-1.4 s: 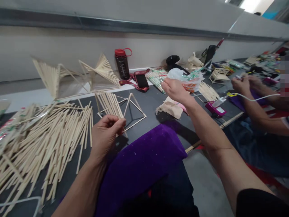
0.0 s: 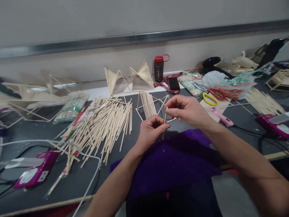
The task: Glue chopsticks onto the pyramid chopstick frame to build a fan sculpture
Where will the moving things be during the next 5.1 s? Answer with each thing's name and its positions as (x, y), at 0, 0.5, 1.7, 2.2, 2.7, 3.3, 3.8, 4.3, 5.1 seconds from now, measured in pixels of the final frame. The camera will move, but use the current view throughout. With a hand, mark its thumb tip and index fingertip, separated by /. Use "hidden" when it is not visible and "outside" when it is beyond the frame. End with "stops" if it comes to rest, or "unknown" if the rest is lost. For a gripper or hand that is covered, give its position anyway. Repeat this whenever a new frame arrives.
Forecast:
single wooden chopstick: (164, 122) (169, 90) (158, 93) (157, 99) (156, 104) (155, 106) stops
pyramid chopstick frame with partial fan: (153, 108) (153, 108) (154, 113) stops
left hand: (170, 125)/(164, 127) (145, 105)/(140, 103) (152, 108)/(152, 107) (156, 109)/(157, 108) (152, 117)/(157, 112) stops
right hand: (166, 112)/(166, 111) (174, 70)/(176, 72) (165, 78)/(166, 80) (160, 84)/(161, 84) (156, 91)/(159, 90) (155, 94)/(159, 94) stops

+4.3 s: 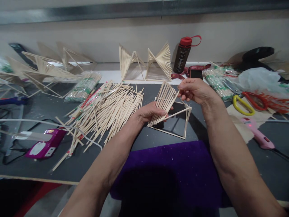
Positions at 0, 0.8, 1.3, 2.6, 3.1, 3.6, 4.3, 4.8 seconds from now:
left hand: (167, 114)/(172, 110) (167, 114)/(170, 110) (169, 113)/(170, 110) (170, 111)/(168, 110) (170, 111)/(168, 109) (170, 112)/(169, 110) (172, 110)/(169, 110) (174, 109)/(169, 108)
right hand: (177, 88)/(181, 89) (176, 88)/(181, 90) (177, 91)/(181, 94) (178, 95)/(175, 94) (179, 94)/(175, 94) (178, 94)/(174, 94) (181, 96)/(177, 97) (246, 102)/(243, 107)

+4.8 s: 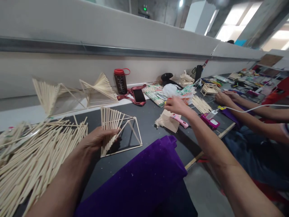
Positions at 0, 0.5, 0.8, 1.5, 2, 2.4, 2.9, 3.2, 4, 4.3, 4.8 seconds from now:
pink hot glue gun: (180, 121) (179, 118) (177, 118) (186, 112) (163, 110) (143, 110) (139, 115) (139, 115) (139, 115) stops
beige paper napkin: (168, 121) (168, 121) (168, 121) (173, 111) (170, 126) (171, 121) stops
right hand: (166, 108)/(167, 111) (179, 122)/(181, 123) (181, 122)/(182, 118) (193, 121)/(191, 113) (163, 119)/(160, 118) (143, 115)/(142, 116) (139, 117)/(140, 123) (138, 118)/(140, 122) (138, 118)/(140, 123) (138, 118)/(139, 123) (138, 115)/(139, 119)

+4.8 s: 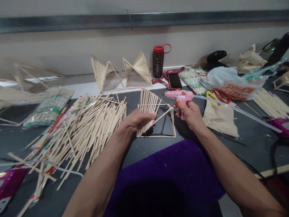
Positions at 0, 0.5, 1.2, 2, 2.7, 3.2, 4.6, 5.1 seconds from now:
pink hot glue gun: (181, 98) (254, 69) (232, 115) (229, 116) stops
right hand: (179, 101)/(177, 105) (248, 75)/(244, 80) (230, 109)/(231, 118) (169, 101)/(169, 104) (159, 98)/(159, 98) (161, 97)/(160, 102) (160, 98)/(160, 104) (161, 97)/(157, 100)

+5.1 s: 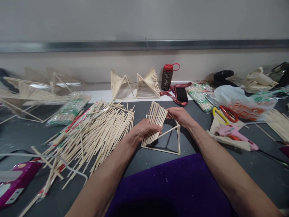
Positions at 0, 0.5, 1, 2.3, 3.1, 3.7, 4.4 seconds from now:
left hand: (164, 130)/(160, 126) (164, 130)/(161, 127) (164, 129)/(161, 127) (162, 136)/(161, 133) stops

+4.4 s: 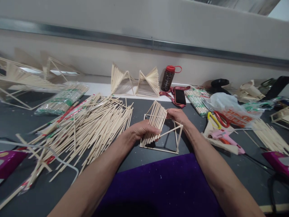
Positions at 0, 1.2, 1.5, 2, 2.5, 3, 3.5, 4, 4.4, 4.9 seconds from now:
pyramid chopstick frame with partial fan: (161, 129) (156, 120) (155, 120) (158, 123) (162, 122) (161, 122) (162, 126) (162, 126) (161, 127) (157, 127)
pink hot glue gun: (227, 139) (227, 139) (227, 139) (227, 139) (227, 139) (227, 139) (235, 133) (261, 149) (222, 152) (201, 152)
left hand: (161, 134)/(159, 132) (165, 124)/(160, 123) (165, 124)/(161, 124) (166, 125)/(164, 124) (171, 125)/(169, 124) (165, 126)/(165, 125) (168, 129)/(166, 127) stops
right hand: (167, 111)/(165, 113) (189, 101)/(186, 102) (182, 122)/(178, 125) (172, 140)/(170, 145) (181, 142)/(177, 143) (239, 144)/(235, 143) (245, 144)/(246, 137) (258, 165)/(255, 154) (203, 163)/(195, 154) (193, 163)/(188, 159)

